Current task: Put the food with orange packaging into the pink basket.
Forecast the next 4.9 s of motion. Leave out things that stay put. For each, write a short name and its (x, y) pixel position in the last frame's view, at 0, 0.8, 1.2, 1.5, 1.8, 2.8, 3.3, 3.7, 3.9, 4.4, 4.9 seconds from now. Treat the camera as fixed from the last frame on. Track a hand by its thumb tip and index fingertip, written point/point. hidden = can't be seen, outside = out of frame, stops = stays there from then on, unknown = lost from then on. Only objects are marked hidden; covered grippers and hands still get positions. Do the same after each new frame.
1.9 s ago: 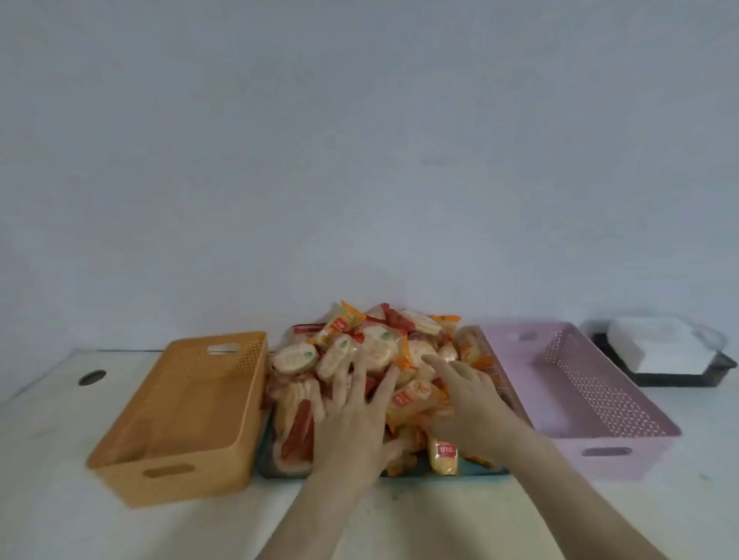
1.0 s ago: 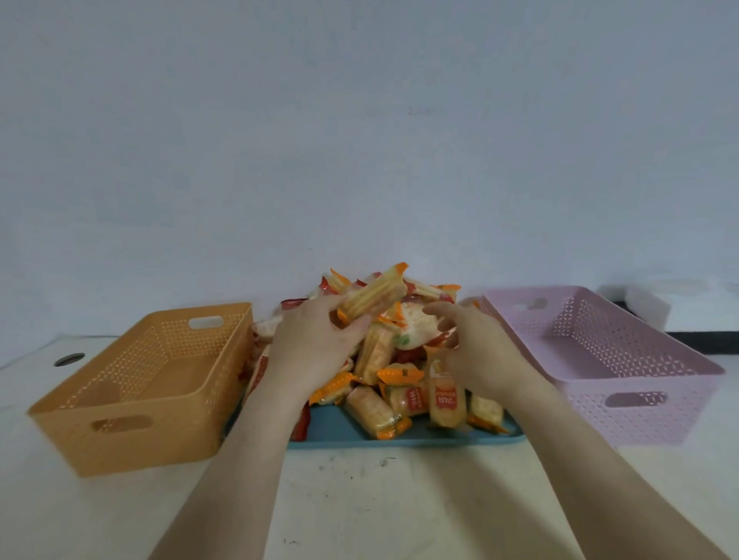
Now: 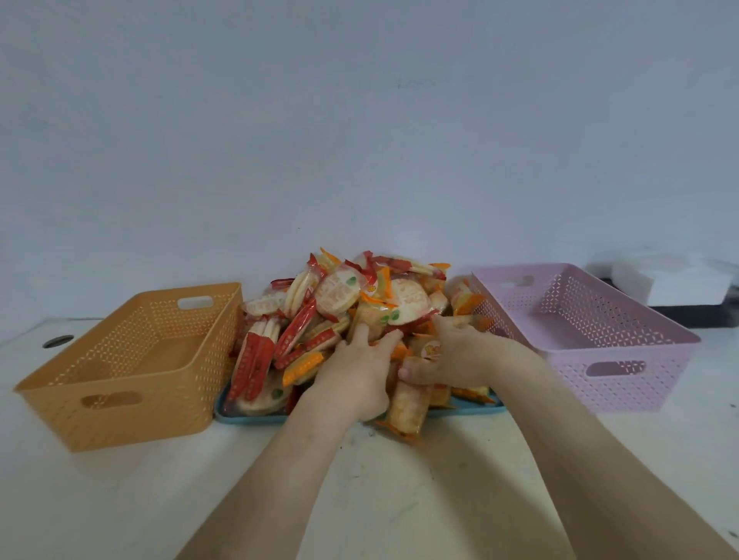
first bunch of orange snack packets: (406, 379) (399, 352) (411, 357) (413, 334) (438, 279) (548, 315) (548, 315) (548, 315) (548, 315) (548, 315) hidden
second bunch of orange snack packets: hidden hidden hidden hidden hidden (423, 350) (423, 350) (428, 363) (414, 364) (418, 287) (562, 305)
left hand: (375, 388)/(399, 326) (377, 318)/(376, 304) (440, 380)/(411, 313) (414, 347)/(397, 293) (450, 289)/(445, 218) (420, 298)/(459, 295) (353, 398)/(356, 348) (341, 343)/(343, 311) (384, 364)/(358, 334) (424, 274)/(400, 252) (500, 280)/(489, 250)
right hand: (395, 370)/(431, 310) (413, 322)/(432, 300) (423, 335)/(436, 311) (418, 303)/(436, 272) (464, 245)/(473, 223) (488, 285)/(469, 271) (415, 368)/(440, 308) (423, 368)/(447, 350) (412, 363)/(432, 355) (426, 243)/(415, 252) (580, 251)/(595, 225)

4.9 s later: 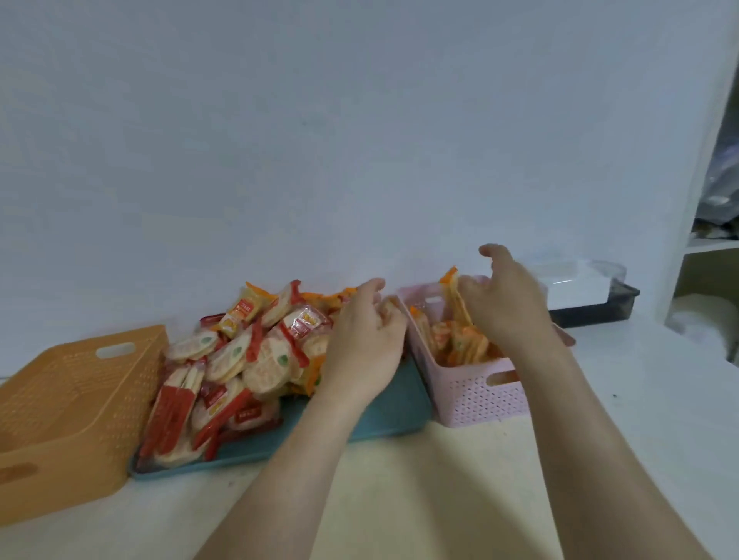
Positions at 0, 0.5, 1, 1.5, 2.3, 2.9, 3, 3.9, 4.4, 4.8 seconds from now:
pink perforated basket: (479, 358) (479, 358) (479, 358) (479, 358) (479, 358) (488, 356) (497, 355) (352, 457) stops
small bunch of orange snack packets: hidden hidden hidden hidden (368, 328) (458, 340) (458, 340) (458, 340) (317, 428) (328, 438)
left hand: (396, 308)/(388, 279) (276, 414)/(292, 397) (248, 402)/(256, 370) (260, 406)/(241, 357) (361, 314)/(365, 312) (440, 354)/(443, 374) (440, 358)/(443, 378) (281, 489)/(274, 415) (283, 435)/(321, 397) (324, 457)/(310, 420)
right hand: (464, 275)/(479, 248) (318, 402)/(312, 342) (356, 376)/(344, 346) (341, 381)/(323, 351) (388, 329)/(368, 293) (542, 340)/(551, 336) (549, 342)/(557, 341) (424, 415)/(379, 359) (364, 528)/(313, 507) (358, 398)/(349, 403)

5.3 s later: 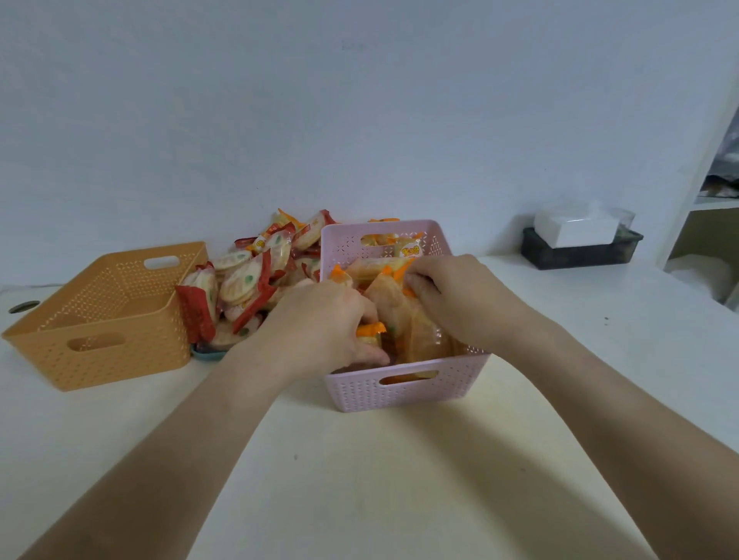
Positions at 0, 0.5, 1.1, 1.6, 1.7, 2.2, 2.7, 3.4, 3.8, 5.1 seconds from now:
small bunch of orange snack packets: (367, 343) (370, 342) (370, 344) hidden hidden hidden (364, 361) stops
orange rice cracker packet: (410, 318) (411, 332) (411, 334) (412, 352) stops
orange rice cracker packet: hidden hidden hidden hidden hidden hidden hidden hidden (395, 305) (411, 331)
left hand: (399, 352)/(361, 339) (398, 350)/(387, 331) (404, 352)/(358, 347) (431, 341)/(396, 366) (429, 341)/(398, 364) (433, 341)/(392, 353) (388, 291)/(401, 283) (389, 337)/(375, 334) (389, 325)/(372, 333) (403, 307)/(368, 343)
right hand: (410, 269)/(417, 294) (390, 335)/(422, 335) (386, 329)/(420, 340) (443, 322)/(423, 310) (453, 322)/(429, 310) (452, 330)/(461, 337) (426, 289)/(428, 301) (422, 325)/(413, 318) (397, 310)/(371, 275) (406, 325)/(434, 324)

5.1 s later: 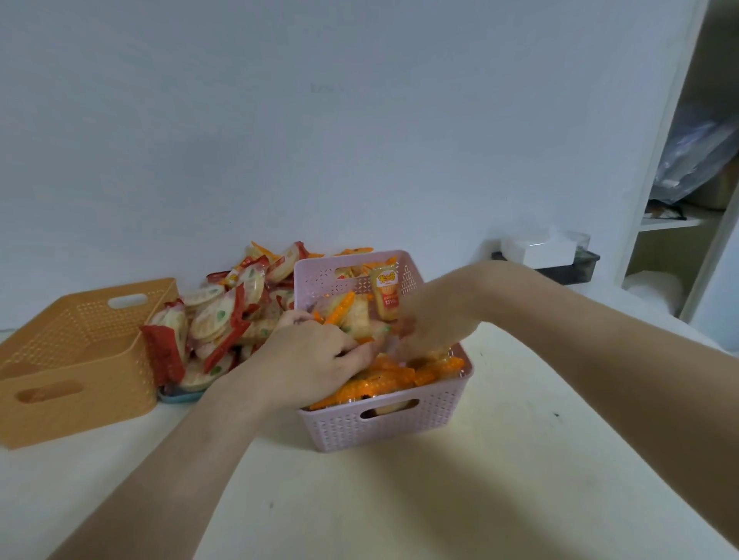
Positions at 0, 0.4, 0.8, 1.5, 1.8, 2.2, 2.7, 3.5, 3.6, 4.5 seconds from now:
orange rice cracker packet: (387, 360) (373, 369) (376, 361) stops
orange rice cracker packet: hidden hidden hidden (345, 299) (369, 314) (370, 337) (370, 339) (370, 343) (375, 341) (365, 344)
left hand: (378, 336)/(345, 375) (334, 337)/(324, 331) (350, 339)/(349, 328) (353, 340)/(347, 359) (357, 328)/(355, 346) (388, 332)/(384, 310) (371, 341)/(373, 353) (388, 339)/(383, 339) (393, 347)/(387, 329) (351, 322)/(368, 288)
right hand: (382, 354)/(410, 352) (360, 357)/(365, 360) (372, 306)/(376, 305) (356, 337)/(344, 267) (372, 301)/(355, 285) (361, 310)/(353, 301) (379, 332)/(367, 328) (399, 352)/(389, 342) (408, 350)/(393, 338) (382, 322)/(375, 316)

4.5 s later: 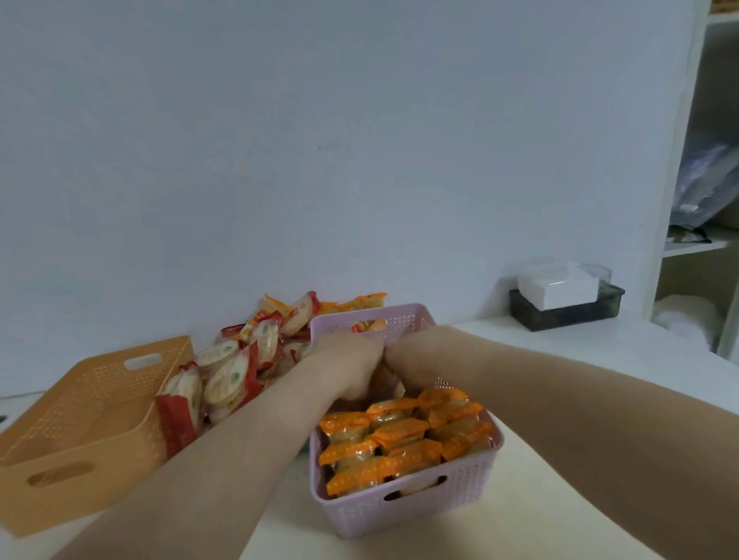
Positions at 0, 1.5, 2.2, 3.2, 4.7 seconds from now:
orange rice cracker packet: hidden (378, 376) (373, 399) (384, 420) (384, 420)
left hand: (368, 381)/(383, 341) (402, 393)/(389, 350) (377, 400)/(377, 385) (323, 291)/(334, 291) (344, 273)/(341, 252)
right hand: (401, 379)/(392, 371) (380, 368)/(389, 361) (380, 390)/(372, 385) (430, 300)/(422, 287) (404, 273)/(403, 264)

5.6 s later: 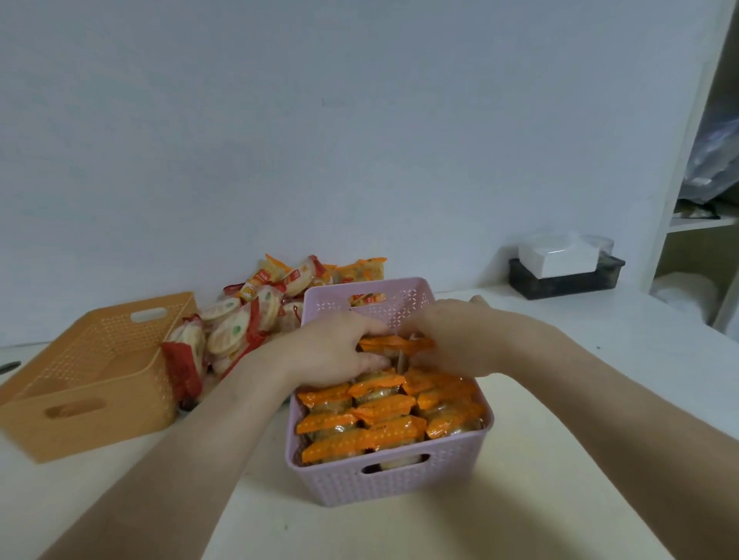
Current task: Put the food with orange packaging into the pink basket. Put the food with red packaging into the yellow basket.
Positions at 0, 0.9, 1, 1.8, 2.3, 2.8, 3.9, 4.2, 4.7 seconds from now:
orange rice cracker packet: hidden (344, 273) (344, 273) (344, 239) (332, 331) (327, 360) hidden hidden hidden
orange rice cracker packet: (371, 270) (371, 270) (371, 270) (380, 245) (352, 279) (337, 337) hidden hidden hidden
red round cracker packet: (184, 356) (184, 356) (184, 356) (184, 356) (184, 356) (184, 356) hidden hidden (47, 285)
red round cracker packet: (233, 333) (233, 333) (233, 333) (233, 333) (233, 333) (233, 333) (233, 333) (227, 330) (115, 258)
left hand: (392, 360)/(405, 336) (317, 254)/(332, 250) (328, 254)/(338, 251) (337, 226)/(341, 221) (326, 310)/(346, 302) (319, 312)/(332, 302) (219, 352)/(221, 303) (203, 328)/(221, 294) (61, 275)/(52, 240)
right hand: (403, 349)/(398, 347) (405, 247)/(402, 250) (391, 256)/(391, 254) (380, 238)/(386, 234) (350, 263)/(354, 255) (328, 336)/(330, 334) (230, 326)/(261, 297) (224, 318)/(244, 298) (132, 255)/(147, 227)

